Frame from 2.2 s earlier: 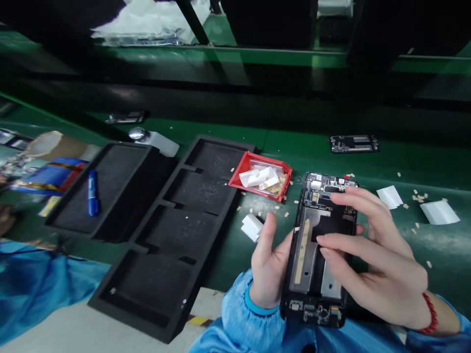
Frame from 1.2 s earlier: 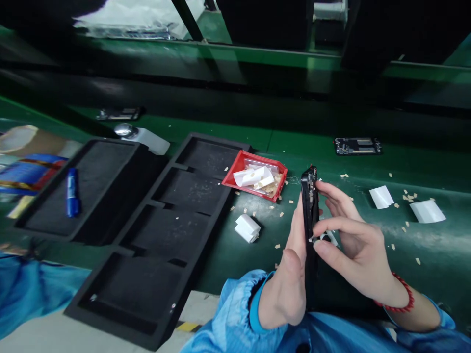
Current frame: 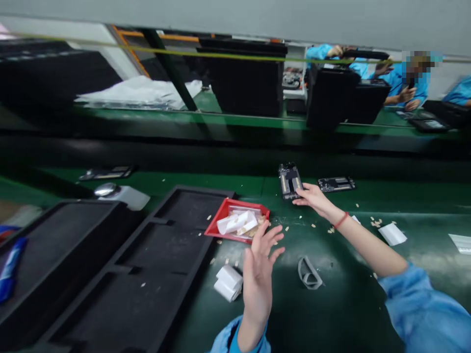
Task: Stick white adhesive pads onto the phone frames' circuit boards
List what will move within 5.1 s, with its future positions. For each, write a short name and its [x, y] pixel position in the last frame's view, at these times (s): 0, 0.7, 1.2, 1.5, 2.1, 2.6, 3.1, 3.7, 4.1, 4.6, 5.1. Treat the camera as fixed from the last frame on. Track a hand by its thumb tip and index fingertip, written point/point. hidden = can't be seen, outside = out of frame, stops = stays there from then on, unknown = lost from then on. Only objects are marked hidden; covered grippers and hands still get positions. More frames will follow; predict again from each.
black phone frame with circuit board: [291, 181] [305, 187] stops
black phone frame with circuit board: [336, 183] [337, 180] [281, 247] [286, 264] [278, 264] [278, 280] [249, 316] [259, 295] [263, 295] [261, 287] [261, 283]
left hand: [244, 242]/[268, 222] [271, 240]/[273, 231] [276, 247]/[274, 235] [276, 260]/[260, 253] [265, 272]/[275, 265] [250, 272]/[255, 277] [218, 285]/[211, 262] [249, 271]/[239, 249] [256, 278]/[236, 255] [254, 279]/[229, 264] [258, 276]/[228, 263]
right hand: [289, 192]/[288, 191] [336, 177]/[336, 171] [292, 265]/[289, 232] [279, 252]/[279, 256] [271, 256]/[269, 259] [274, 233]/[277, 242] [244, 213]/[245, 218] [264, 272]/[263, 275] [270, 274]/[265, 279] [267, 271]/[262, 281] [266, 271]/[261, 280]

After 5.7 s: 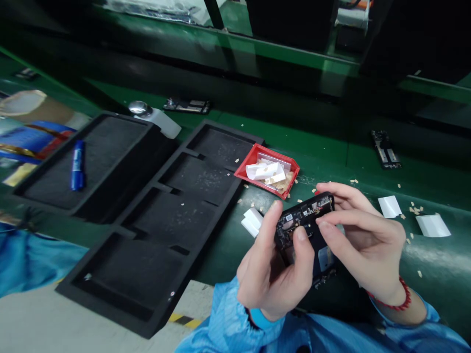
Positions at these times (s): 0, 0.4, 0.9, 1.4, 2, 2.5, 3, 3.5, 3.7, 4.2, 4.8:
black phone frame with circuit board: [309, 241] [308, 241] [310, 250] [309, 234] [289, 231] [314, 236] [312, 237] [311, 236] [310, 236] [299, 242] [337, 232]
white sheet of adhesive pads: hidden hidden hidden hidden [322, 243] [339, 247] [336, 245] [335, 246] [334, 240] hidden hidden
left hand: [294, 226]/[274, 202] [293, 224]/[274, 198] [292, 217]/[278, 188] [300, 214]/[279, 179] [294, 214]/[298, 211] [324, 228]/[326, 229] [321, 225]/[323, 227] [321, 225]/[324, 228] [320, 222]/[323, 224] [297, 219]/[277, 191] [329, 238]/[338, 210]
right hand: [316, 225]/[312, 227] [309, 231]/[305, 231] [306, 216]/[318, 216] [319, 205]/[319, 196] [327, 226]/[322, 231] [334, 224]/[327, 226] [339, 226]/[334, 230] [336, 229]/[331, 232] [342, 232]/[339, 236] [332, 252]/[343, 250] [333, 236]/[346, 246]

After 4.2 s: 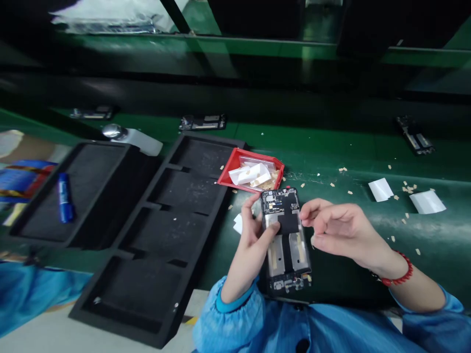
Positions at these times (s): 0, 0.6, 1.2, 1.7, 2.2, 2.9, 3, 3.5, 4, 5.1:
black phone frame with circuit board: [286, 240] hidden [314, 217] [314, 218] [314, 216] hidden hidden hidden hidden [295, 214]
left hand: [280, 218]/[260, 193] [309, 235]/[318, 204] [332, 236]/[320, 187] [330, 230]/[318, 189] [325, 227]/[320, 189] [308, 225]/[311, 193] [304, 225]/[305, 193] [302, 234]/[302, 196] [291, 240]/[298, 197] [287, 197]/[288, 187]
right hand: [307, 250]/[317, 247] [312, 232]/[322, 241] [316, 239]/[328, 250] [315, 242]/[330, 253] [314, 241]/[328, 251] [318, 229]/[321, 226] [322, 235]/[326, 229] [313, 238]/[307, 242] [321, 235]/[307, 241] [310, 229]/[304, 200]

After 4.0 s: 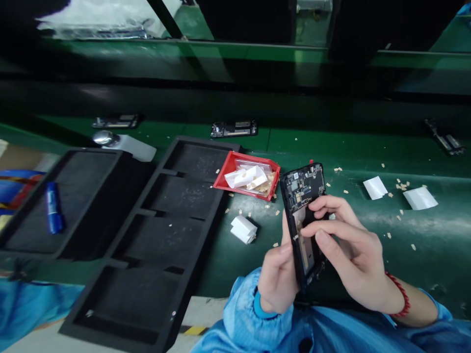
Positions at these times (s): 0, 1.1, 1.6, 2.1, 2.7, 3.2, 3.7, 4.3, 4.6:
black phone frame with circuit board: hidden [290, 210] [349, 135] [374, 147] stops
black phone frame with circuit board: [235, 128] [235, 128] [235, 128] [235, 128] [235, 128] [256, 127] hidden hidden hidden
white sheet of adhesive pads: [329, 219] [329, 219] [329, 219] [319, 227] [315, 229] [309, 260] stops
left hand: [288, 241]/[294, 198] [282, 198]/[284, 189] [331, 215]/[317, 191] [309, 213]/[312, 213] [312, 216]/[314, 212] [302, 214]/[306, 206] [273, 201]/[275, 185] [272, 224]/[280, 220] [276, 224]/[284, 222]
right hand: [317, 234]/[302, 241] [307, 228]/[299, 201] [354, 127]/[352, 126] [323, 213]/[313, 205] [309, 180]/[306, 179] [268, 129]/[269, 121] [301, 218]/[307, 179] [282, 218]/[268, 224] [278, 210]/[276, 213]

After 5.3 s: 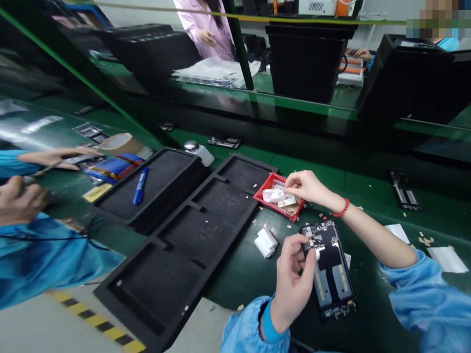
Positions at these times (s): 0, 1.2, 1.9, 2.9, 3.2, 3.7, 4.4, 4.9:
black phone frame with circuit board: [328, 270] [305, 228] [324, 232] [333, 230] [334, 231] [335, 229] [345, 227] [311, 241]
white sheet of adhesive pads: [347, 261] hidden hidden hidden hidden hidden hidden [337, 268]
left hand: [312, 247]/[311, 239] [309, 240]/[304, 221] [316, 251]/[308, 230] [320, 246]/[311, 229] [317, 247]/[308, 226] [316, 245]/[307, 224] [324, 253]/[312, 217] [294, 233]/[301, 232]
right hand: [286, 189]/[287, 191] [331, 233]/[330, 234] [329, 247]/[328, 251] [330, 245]/[331, 250] [331, 247]/[332, 246] [332, 244]/[336, 236] [336, 233]/[337, 232] [339, 257]/[335, 246]

